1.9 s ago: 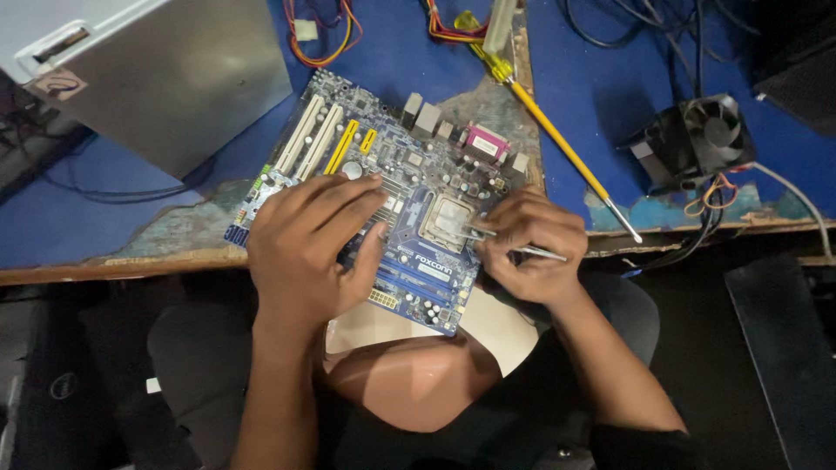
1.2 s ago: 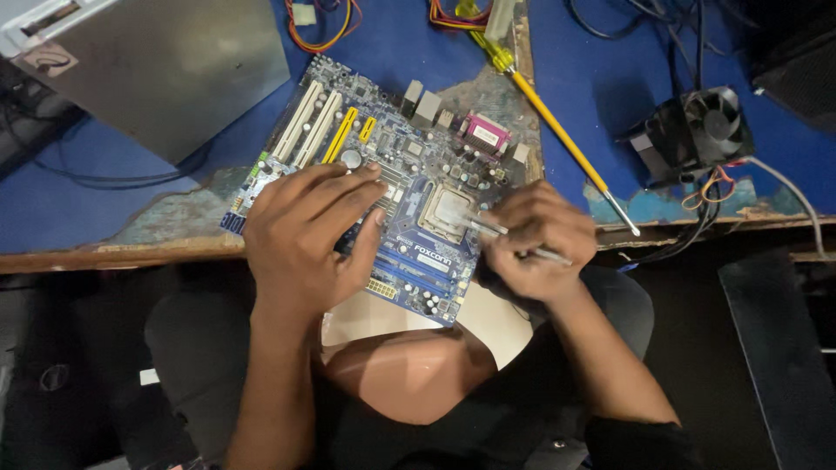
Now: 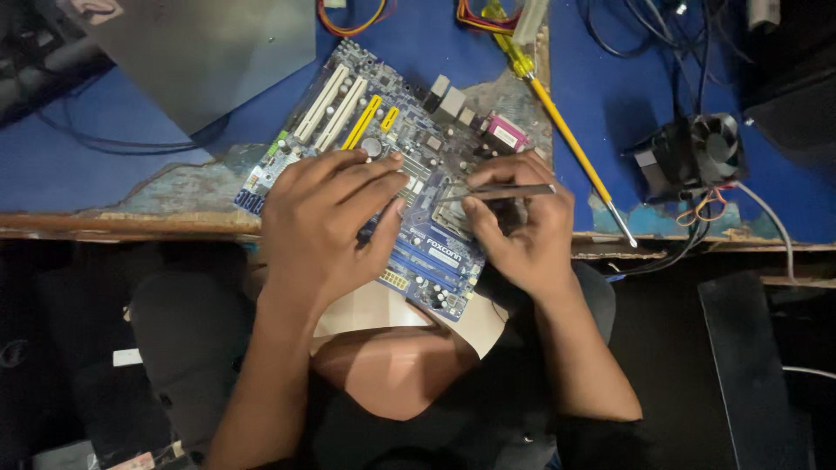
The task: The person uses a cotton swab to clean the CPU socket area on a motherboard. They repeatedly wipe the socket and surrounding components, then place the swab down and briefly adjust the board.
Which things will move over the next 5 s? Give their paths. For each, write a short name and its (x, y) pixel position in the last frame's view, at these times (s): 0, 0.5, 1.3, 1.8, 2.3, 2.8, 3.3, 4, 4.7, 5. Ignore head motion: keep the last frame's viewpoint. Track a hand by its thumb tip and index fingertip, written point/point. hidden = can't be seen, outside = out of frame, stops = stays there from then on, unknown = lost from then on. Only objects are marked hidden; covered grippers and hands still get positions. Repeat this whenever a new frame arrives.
metal tweezers: (499, 193) (532, 183) (517, 183) (500, 200) (572, 191) (565, 227) (569, 234) (556, 237) (552, 246) (558, 239)
right hand: (471, 198)/(480, 182) (483, 188)/(516, 165) (465, 188)/(493, 175) (449, 208)/(473, 191) (537, 199)/(552, 178) (529, 219)/(567, 222) (522, 222)/(567, 224) (506, 230)/(550, 232) (505, 240)/(556, 253) (510, 234)/(539, 227)

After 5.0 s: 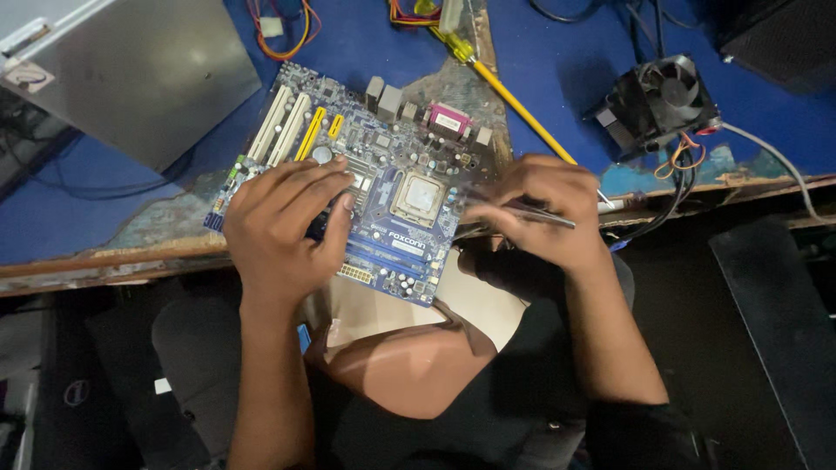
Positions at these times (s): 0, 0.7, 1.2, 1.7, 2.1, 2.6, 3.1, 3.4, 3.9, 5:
metal tweezers: (517, 209) (524, 195) (477, 181) (475, 164) (475, 168) (473, 168) (473, 162) (464, 160) (459, 151) (454, 150)
right hand: (470, 212)/(497, 201) (477, 189)/(502, 184) (449, 194)/(446, 163) (458, 172)/(447, 161) (457, 174)/(443, 162) (453, 174)/(445, 159) (458, 163)/(449, 153) (454, 166)/(444, 163) (451, 160)/(443, 151) (427, 155)/(436, 154)

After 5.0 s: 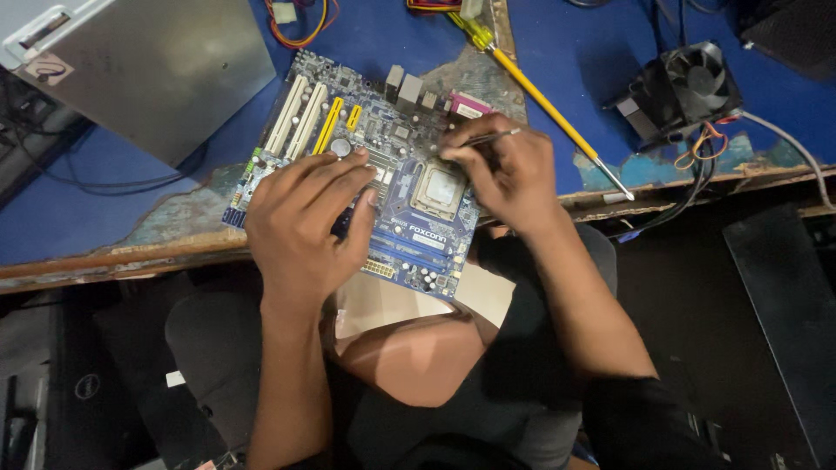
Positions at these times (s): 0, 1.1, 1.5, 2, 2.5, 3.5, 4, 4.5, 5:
metal tweezers: (477, 142) (531, 108) (530, 89) (516, 149) (529, 139) (521, 145) (503, 148) (515, 147) (503, 139)
right hand: (449, 147)/(458, 147) (508, 106)/(521, 105) (502, 97)/(519, 88) (495, 158)/(503, 153) (506, 143)/(514, 145) (501, 149)/(507, 154) (479, 160)/(489, 158) (491, 152)/(511, 161) (483, 153)/(491, 148)

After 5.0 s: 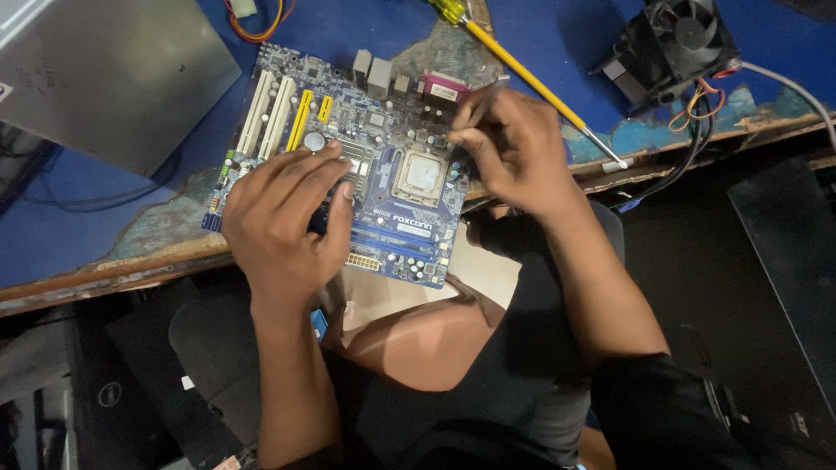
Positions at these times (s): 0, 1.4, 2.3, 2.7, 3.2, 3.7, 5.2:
metal tweezers: (478, 115) (503, 114) (479, 135) (493, 126) (472, 131) (462, 135) (481, 146)
right hand: (459, 131)/(466, 126) (468, 124)/(481, 127) (451, 151)/(462, 137) (456, 142)/(469, 131) (438, 139)/(451, 134) (453, 145)/(447, 137) (457, 163)/(461, 156)

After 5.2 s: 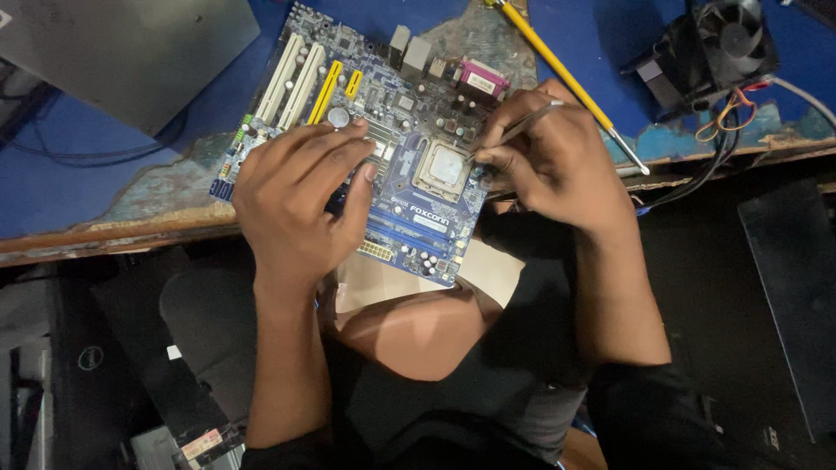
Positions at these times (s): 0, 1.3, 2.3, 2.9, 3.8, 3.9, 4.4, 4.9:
metal tweezers: (515, 132) (496, 131) (488, 143) (491, 146) (522, 153) (502, 153) (471, 153) (472, 138)
right hand: (486, 147)/(492, 140) (467, 149)/(478, 138) (469, 162)/(469, 149) (459, 166)/(472, 160) (493, 158)/(503, 158) (475, 159)/(478, 164) (451, 165)/(457, 160) (443, 151)/(452, 137)

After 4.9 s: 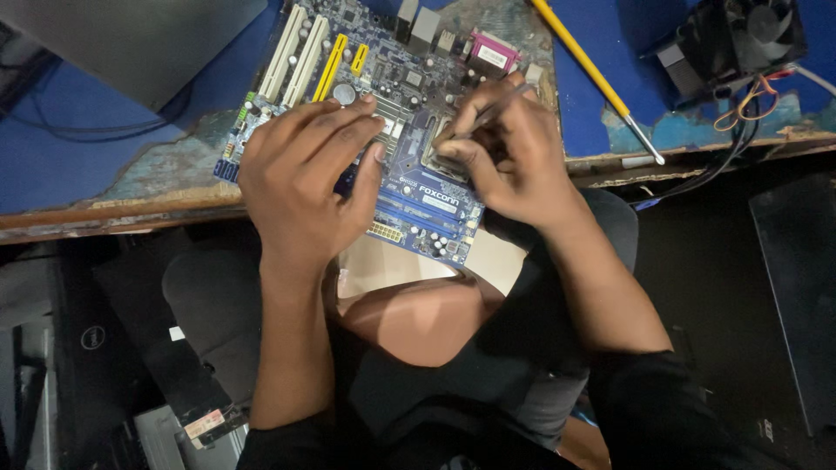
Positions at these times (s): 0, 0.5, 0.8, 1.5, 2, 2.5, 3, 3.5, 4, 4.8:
metal tweezers: (483, 119) (503, 87) (489, 94) (475, 93) (474, 97) (475, 102) (518, 101) (508, 119) (514, 125) (519, 127)
right hand: (452, 132)/(463, 117) (454, 124)/(483, 98) (447, 129)/(469, 97) (440, 130)/(463, 99) (437, 138)/(457, 101) (439, 143)/(459, 113) (477, 145)/(496, 129) (485, 158)/(490, 135) (497, 146)/(499, 134) (488, 155)/(504, 147)

